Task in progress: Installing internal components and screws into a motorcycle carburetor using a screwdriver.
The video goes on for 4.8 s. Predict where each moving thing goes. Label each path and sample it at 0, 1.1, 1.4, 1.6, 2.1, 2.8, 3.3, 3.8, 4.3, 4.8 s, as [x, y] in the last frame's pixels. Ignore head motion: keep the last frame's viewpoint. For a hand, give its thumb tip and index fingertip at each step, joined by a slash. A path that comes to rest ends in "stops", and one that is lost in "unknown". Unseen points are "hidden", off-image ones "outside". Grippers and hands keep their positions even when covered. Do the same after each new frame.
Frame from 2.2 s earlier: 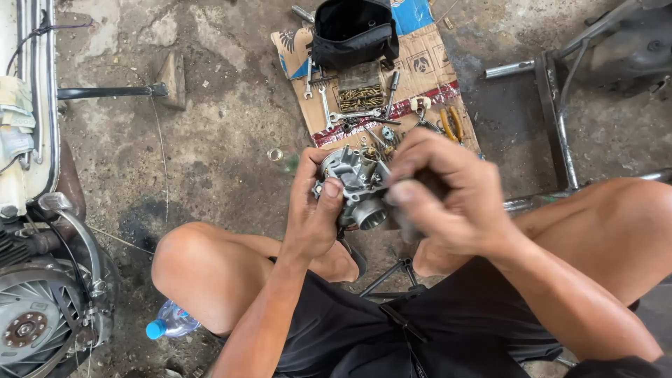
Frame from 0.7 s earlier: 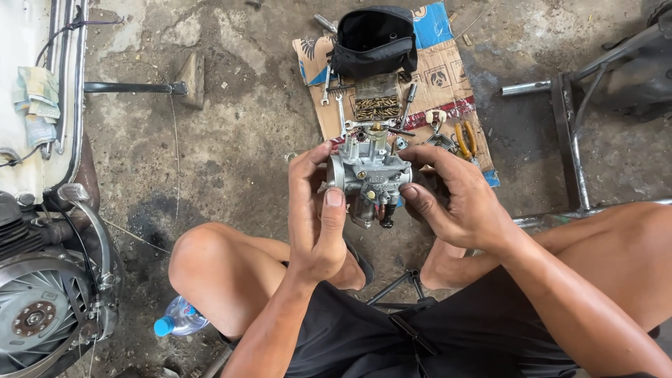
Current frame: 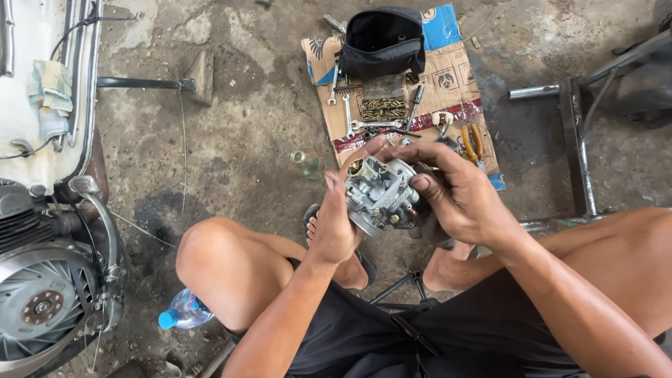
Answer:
silver carburetor body: [380, 195] [352, 184] [333, 180] [331, 181] [331, 182] [321, 179] [328, 182] [322, 182] [320, 180] [316, 182]
gray-brown rag: [433, 205] [400, 201] [392, 197] [369, 217] [376, 210] [366, 225] [354, 227] [371, 210] [371, 200] [370, 238]
left hand: [333, 183]/[362, 143] [311, 173]/[334, 137] [281, 167]/[318, 145] [273, 169]/[314, 144] [269, 175]/[312, 147] [264, 175]/[304, 146] [262, 176]/[309, 145] [262, 181]/[301, 149] [264, 182]/[298, 151] [253, 179]/[294, 145]
right hand: [417, 169]/[400, 147] [368, 224]/[365, 222] [369, 229]/[349, 214] [371, 235]/[345, 216] [356, 223]/[359, 216] [357, 221]/[331, 204] [352, 226]/[342, 210] [353, 221]/[338, 214] [354, 210]/[340, 207] [374, 235]/[348, 222]

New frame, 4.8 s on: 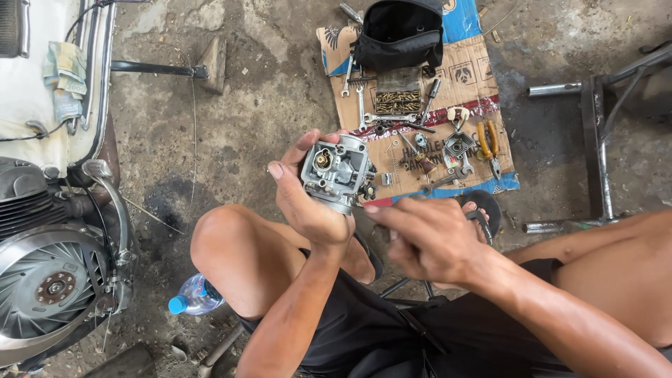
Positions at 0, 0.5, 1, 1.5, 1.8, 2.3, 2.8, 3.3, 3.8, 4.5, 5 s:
silver carburetor body: [336, 173] [346, 169] [347, 174] [338, 171] [335, 172] [352, 175] [348, 175] [328, 174] [333, 180] [333, 183] [347, 182]
gray-brown rag: [391, 232] [415, 196] [423, 198] [423, 223] [434, 220] [426, 203] [435, 233] [424, 198] [411, 202] [439, 202] [427, 185]
left hand: [273, 168]/[315, 135] [291, 163]/[328, 136] [279, 169]/[331, 135] [263, 158]/[324, 129] [262, 155]/[322, 130] [278, 163]/[340, 136] [278, 161]/[336, 133] [260, 158]/[314, 132] [256, 169]/[316, 138] [258, 169]/[318, 138] [275, 169]/[335, 141]
right hand: [395, 229]/[369, 215] [386, 225]/[360, 195] [395, 225]/[363, 208] [411, 230]/[402, 218] [413, 220]/[416, 209] [384, 233]/[348, 206] [413, 234]/[400, 219] [403, 201]/[406, 193] [383, 198]/[374, 200] [441, 173]/[430, 171] [388, 216]/[379, 209]

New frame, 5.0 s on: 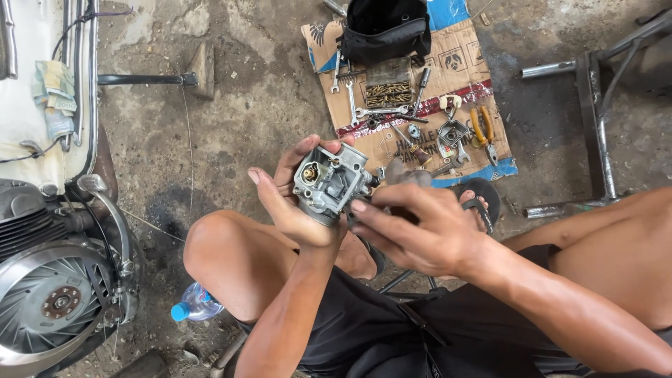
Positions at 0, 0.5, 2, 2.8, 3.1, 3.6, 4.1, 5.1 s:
silver carburetor body: [331, 184] [325, 181] [327, 165] [319, 145] [321, 146] [329, 163] [318, 163] [313, 164]
gray-brown rag: [404, 184] [409, 228] hidden [449, 47] stops
yellow and maroon screwdriver: [417, 152] [417, 152] [417, 152] [417, 152] [410, 141] [416, 133] [414, 199] [410, 199]
left hand: [257, 176]/[315, 143] [251, 178]/[308, 143] [270, 153]/[316, 133] [266, 133]/[309, 117] [264, 134]/[309, 115] [267, 147]/[316, 127] [259, 153]/[308, 131] [258, 165]/[299, 135]
right hand: [370, 217]/[360, 211] [382, 217]/[379, 213] unknown

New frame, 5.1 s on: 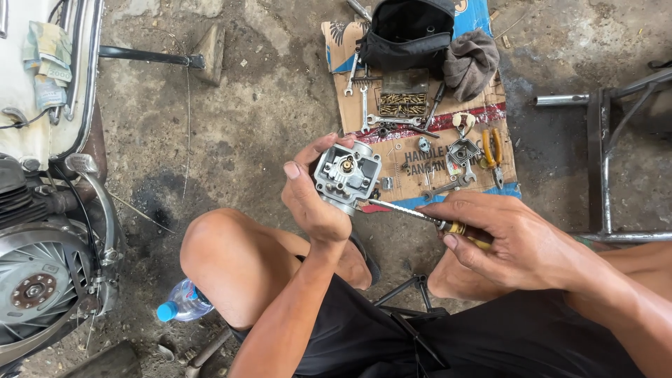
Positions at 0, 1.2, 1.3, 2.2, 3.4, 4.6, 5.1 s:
silver carburetor body: [348, 175] [388, 196] [397, 201] [415, 222] [419, 235] [415, 233] [413, 229]
yellow and maroon screwdriver: [449, 226] [458, 212] [465, 213] [464, 224] [444, 226] [448, 215] [442, 242]
left hand: [290, 171]/[334, 142] [340, 164]/[381, 165] [349, 168]/[385, 170] [373, 176]/[406, 185] [374, 177]/[423, 190] [371, 175]/[411, 195] [371, 175]/[411, 192]
right hand: [446, 239]/[422, 210] [464, 237]/[491, 205] [468, 236]/[494, 194] [459, 252]/[478, 202] [432, 245]/[417, 222] [425, 231]/[427, 225] [418, 251]/[421, 214]

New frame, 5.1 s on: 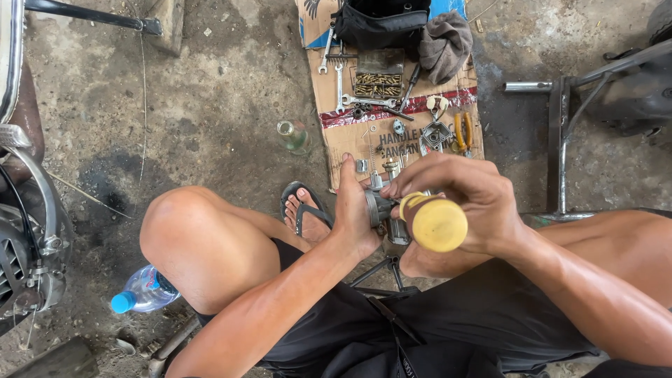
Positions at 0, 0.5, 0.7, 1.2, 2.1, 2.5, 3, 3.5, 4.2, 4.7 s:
silver carburetor body: [391, 210] [392, 208] [395, 204] [385, 205] [399, 222] [395, 219] [396, 211] [394, 212] [383, 178] [454, 209]
yellow and maroon screwdriver: [428, 217] [455, 199] [457, 175] [403, 209] [404, 208] [407, 189] [442, 157] [484, 167] [499, 103] [452, 146]
brass needle screw: hidden hidden hidden hidden hidden hidden [404, 180] [416, 194] [439, 145] [451, 167]
left hand: [348, 155]/[389, 172] [342, 155]/[383, 170] [342, 154]/[374, 161] [349, 156]/[383, 170] [369, 162]/[399, 181] [364, 160]/[399, 186] [367, 157]/[399, 178] [373, 158]/[397, 172] [361, 153]/[367, 140] [471, 219]/[445, 167]
right hand: [401, 229]/[405, 190] [414, 208]/[389, 201] [434, 187]/[420, 181] [414, 191]/[396, 186] [429, 180]/[405, 179] [440, 176]/[408, 167] [422, 173]/[420, 170] [436, 187]/[430, 177] [456, 148]/[448, 146] [425, 174]/[411, 164]

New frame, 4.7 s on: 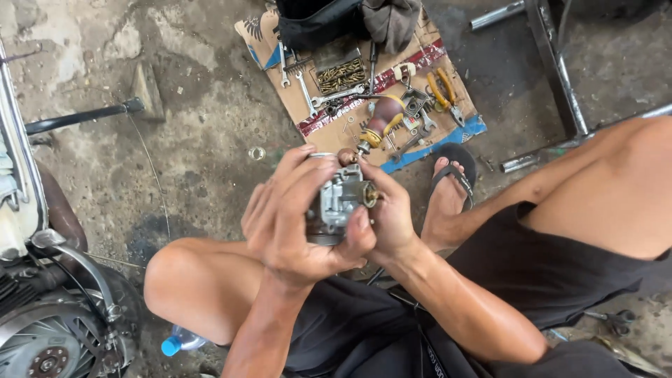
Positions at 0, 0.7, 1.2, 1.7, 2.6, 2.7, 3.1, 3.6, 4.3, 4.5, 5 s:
silver carburetor body: [338, 202] [297, 199] [303, 199] [329, 231] [312, 203] [316, 205] [342, 210] [351, 213] [399, 266] [407, 261] [401, 265]
yellow and maroon screwdriver: [379, 124] [410, 128] [411, 124] [471, 92] [454, 97] [452, 98] [452, 105] [458, 109] [435, 115] [435, 116] [444, 111]
brass needle screw: [367, 150] [388, 180] [395, 180] [466, 129] [426, 142] [423, 147] [403, 160] [397, 166] [386, 169] [384, 168] [393, 166]
tiny dark spring: hidden [400, 228] [411, 226] [461, 183] [429, 187] [427, 190] [427, 200] [427, 204] [417, 207] [414, 208] [408, 209]
left hand: [352, 207]/[321, 163] [240, 178]/[282, 152] [248, 171]/[293, 154] [317, 222]/[350, 212] [268, 176]/[301, 159] [269, 173]/[305, 162] [314, 180]/[333, 174] [326, 186]/[344, 181] [397, 224]/[398, 192] [401, 227]/[399, 198] [395, 223]/[392, 204]
right hand: [364, 160]/[345, 155] [391, 183]/[382, 185] [401, 181]/[390, 185] [467, 129]/[453, 131] [431, 150]/[422, 147] [428, 150]/[420, 149] [418, 157]/[411, 160] [416, 164]/[412, 167] [405, 162]/[398, 164] [403, 162]/[397, 165] [411, 160]/[400, 161]

